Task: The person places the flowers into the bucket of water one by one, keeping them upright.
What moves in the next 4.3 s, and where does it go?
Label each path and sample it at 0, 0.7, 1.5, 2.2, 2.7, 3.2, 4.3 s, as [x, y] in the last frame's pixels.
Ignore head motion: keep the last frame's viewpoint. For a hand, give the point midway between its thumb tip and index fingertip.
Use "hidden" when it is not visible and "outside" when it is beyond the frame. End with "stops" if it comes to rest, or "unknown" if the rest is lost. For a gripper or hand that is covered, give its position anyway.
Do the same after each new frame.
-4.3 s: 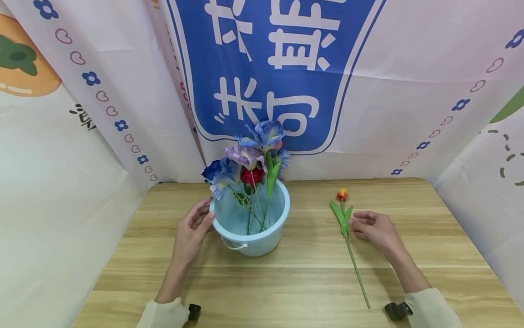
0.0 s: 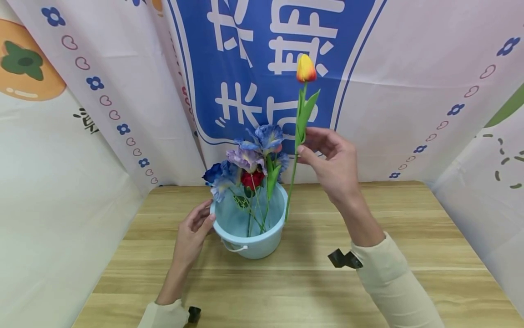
yellow and red tulip: [298, 144] [274, 159] [265, 174] [261, 183] [266, 184] stops
right hand: [293, 141] [270, 155] [259, 172] [256, 181] [262, 182] [284, 184] [328, 198]

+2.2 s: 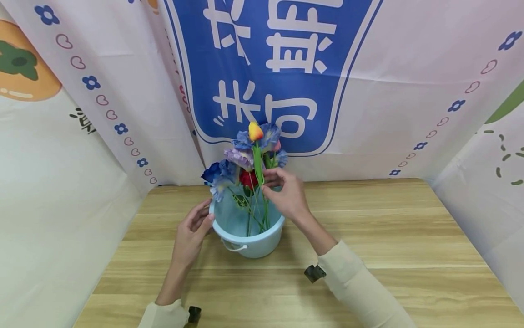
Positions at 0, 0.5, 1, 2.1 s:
right hand: [255, 181] [262, 181] [283, 182] [327, 196]

